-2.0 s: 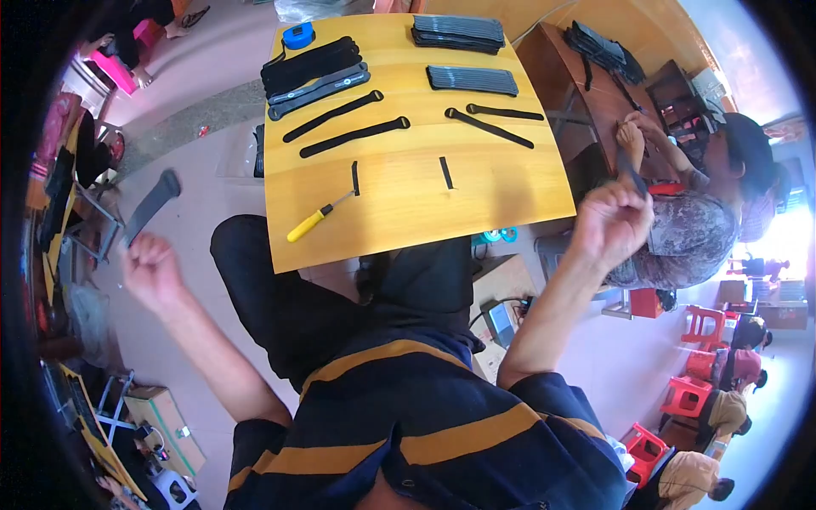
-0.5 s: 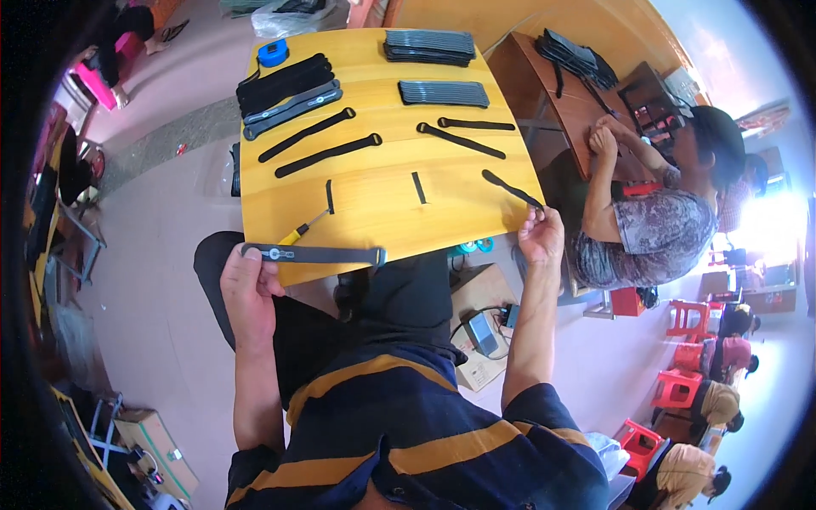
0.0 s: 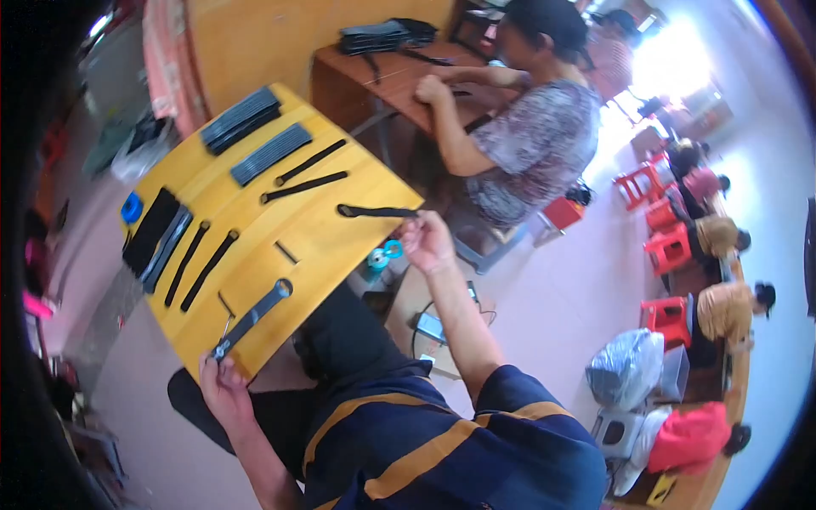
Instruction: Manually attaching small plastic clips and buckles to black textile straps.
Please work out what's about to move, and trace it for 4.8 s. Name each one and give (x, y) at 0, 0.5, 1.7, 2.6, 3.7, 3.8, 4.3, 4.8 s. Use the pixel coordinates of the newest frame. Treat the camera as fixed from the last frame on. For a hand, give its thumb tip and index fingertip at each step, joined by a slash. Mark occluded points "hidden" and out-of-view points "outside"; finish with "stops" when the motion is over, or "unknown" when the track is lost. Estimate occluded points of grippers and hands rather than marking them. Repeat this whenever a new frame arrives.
gray and black buckle strap with logo: (252, 317) (283, 310) (208, 194) (204, 210) stops
gray and black buckle strap with logo: (379, 212) (392, 233) (423, 232) (347, 258) (344, 338) (345, 340) stops
black buckle strap: (379, 212) (392, 233) (423, 232) (347, 258) (344, 338) (345, 340) stops
left hand: (207, 357)/(211, 348) (246, 335)/(250, 333) (219, 205)/(225, 203) (317, 283)/(315, 261) (321, 313)/(323, 313) (321, 313)/(322, 314) (318, 309)/(320, 310) (314, 303)/(318, 302)
right hand: (421, 211)/(423, 221) (434, 224)/(436, 234) (451, 224)/(450, 233) (395, 240)/(397, 245) (328, 291)/(322, 287) (326, 293)/(321, 291) (322, 293)/(325, 295) (320, 286)/(322, 294)

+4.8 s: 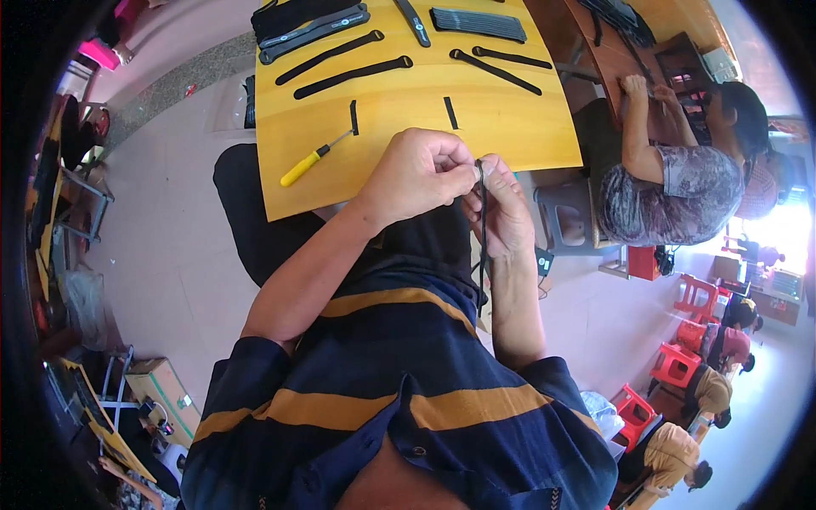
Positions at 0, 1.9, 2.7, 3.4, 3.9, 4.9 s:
gray and black buckle strap with logo: (483, 229) (491, 214) (485, 235) (485, 243) (484, 247) (478, 253)
black buckle strap: (483, 229) (491, 214) (485, 235) (485, 243) (484, 247) (478, 253)
left hand: (473, 174)/(474, 175) (478, 213)/(488, 203) (465, 207)/(479, 194) (460, 213)/(459, 216) (454, 211)/(452, 217) (442, 210)/(441, 213)
right hand: (492, 164)/(483, 171) (505, 210)/(508, 208) (483, 200)/(479, 197) (474, 201)/(472, 209) (469, 204)/(468, 212) (456, 208)/(455, 214)

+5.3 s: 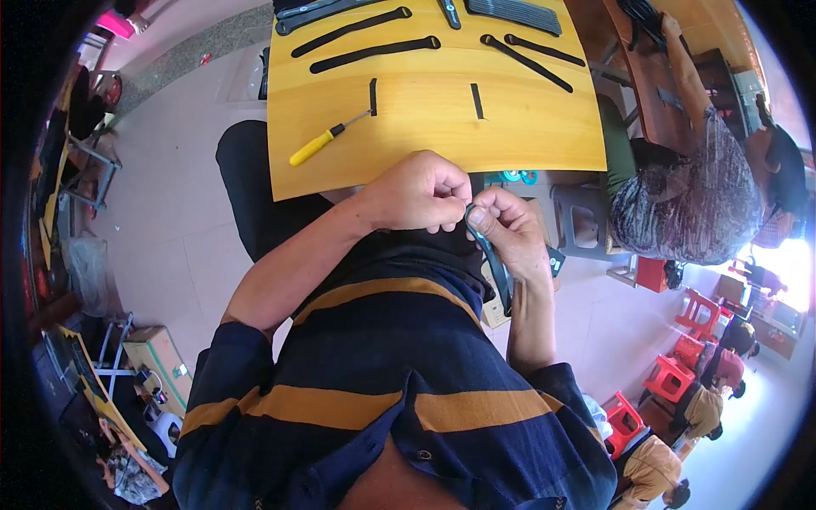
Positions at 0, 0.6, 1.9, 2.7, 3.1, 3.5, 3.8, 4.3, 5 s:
gray and black buckle strap with logo: (493, 259) (450, 254) (422, 239) (419, 234) (414, 244) (416, 242) (412, 249) (415, 247) (421, 252)
black buckle strap: (493, 259) (450, 254) (422, 239) (419, 234) (414, 244) (416, 242) (412, 249) (415, 247) (421, 252)
left hand: (461, 214)/(457, 220) (433, 222)/(430, 227) (416, 236)/(413, 244) (411, 232)/(407, 238) (414, 234)/(408, 245) (414, 241)/(411, 246) (415, 243)/(409, 249) (414, 231)/(407, 239) (412, 237)/(405, 243)
right hand: (471, 211)/(470, 214) (440, 222)/(447, 224) (424, 240)/(423, 239) (423, 233)/(420, 235) (418, 237)/(417, 236) (419, 238)/(418, 237) (418, 244)/(418, 240) (415, 236)/(414, 234) (417, 239)/(423, 237)

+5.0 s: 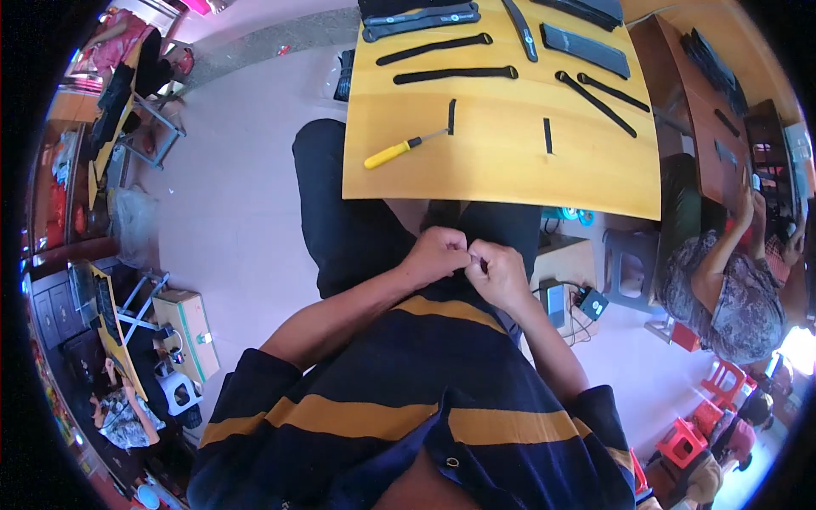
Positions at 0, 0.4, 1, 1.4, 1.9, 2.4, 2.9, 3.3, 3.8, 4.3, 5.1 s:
gray and black buckle strap with logo: (474, 274) (484, 287) (487, 290) (486, 292) (501, 293) (482, 185) (479, 153) (227, 139) (187, 191) (201, 190) (247, 159)
black buckle strap: (474, 274) (484, 286) (487, 290) (486, 292) (502, 293) (523, 190) (525, 156) (704, 171) (668, 139) (610, 158) (624, 157)
left hand: (468, 258)/(460, 262) (471, 252)/(466, 256) (473, 253)/(465, 258) (477, 261)/(456, 265) (487, 261)/(467, 269) (459, 176)/(458, 203) (451, 142)/(445, 168) (179, 184)/(180, 199) (153, 215)/(159, 223) (168, 203)/(174, 212) (193, 158)/(204, 171)
right hand: (473, 260)/(479, 260) (476, 253)/(478, 260) (477, 246)/(479, 260) (475, 248)/(478, 264) (492, 245)/(495, 265) (557, 184)/(552, 204) (566, 156)/(560, 173) (715, 214)/(711, 224) (709, 177)/(701, 186) (650, 184)/(642, 194) (667, 204)/(671, 201)

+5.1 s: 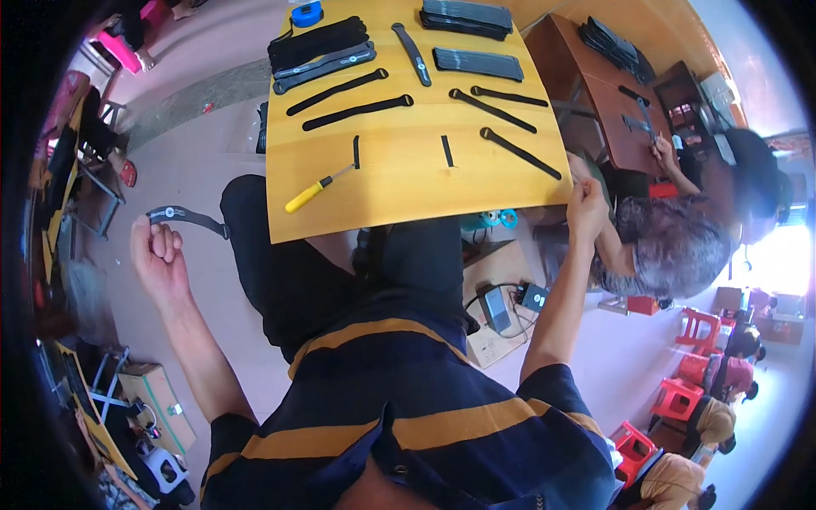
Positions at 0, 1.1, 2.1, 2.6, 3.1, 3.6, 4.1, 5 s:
gray and black buckle strap with logo: (186, 215) (210, 224) (253, 229) (406, 295) (409, 315) (409, 249) (403, 170) (401, 137)
left hand: (140, 219)/(150, 230) (163, 226)/(173, 236) (227, 222)/(228, 240) (401, 296)/(380, 307) (388, 315)/(374, 287) (346, 266)/(354, 268) (336, 174)/(339, 183) (341, 135)/(336, 147)
right hand: (579, 183)/(583, 181) (484, 223)/(487, 202) (471, 235)/(479, 222) (403, 307)/(413, 284) (443, 303)/(443, 290) (475, 234)/(465, 224) (471, 162)/(469, 172) (462, 133)/(462, 142)

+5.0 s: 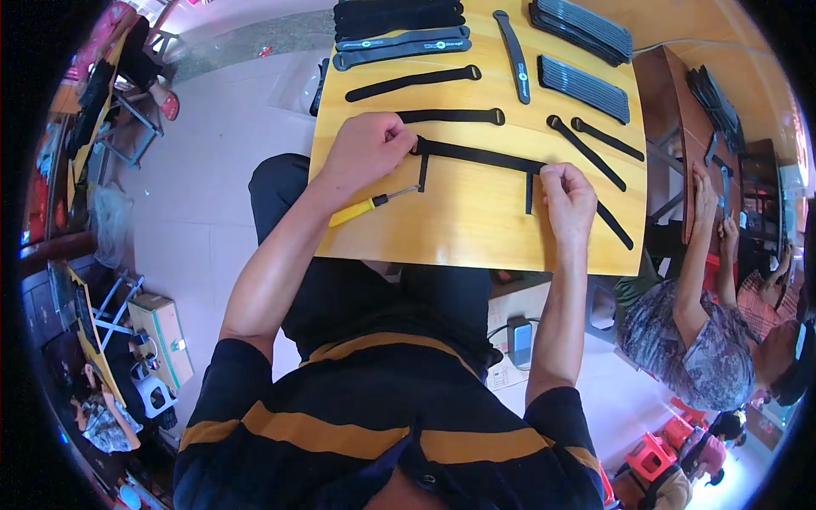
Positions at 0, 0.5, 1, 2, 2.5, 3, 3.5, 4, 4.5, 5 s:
left hand: (411, 138)/(402, 149) (412, 142)/(403, 149) (414, 141)/(403, 147) (415, 143)/(400, 148) (412, 140)/(399, 146) (398, 139)/(404, 137) (403, 161)/(421, 153) (404, 161)/(421, 153) (404, 161)/(419, 151) (383, 217)/(381, 196)
right hand: (546, 168)/(544, 177) (546, 169)/(546, 179) (548, 171)/(547, 180) (544, 170)/(547, 178) (543, 169)/(547, 177) (462, 169)/(468, 138) (422, 200)/(444, 148) unknown

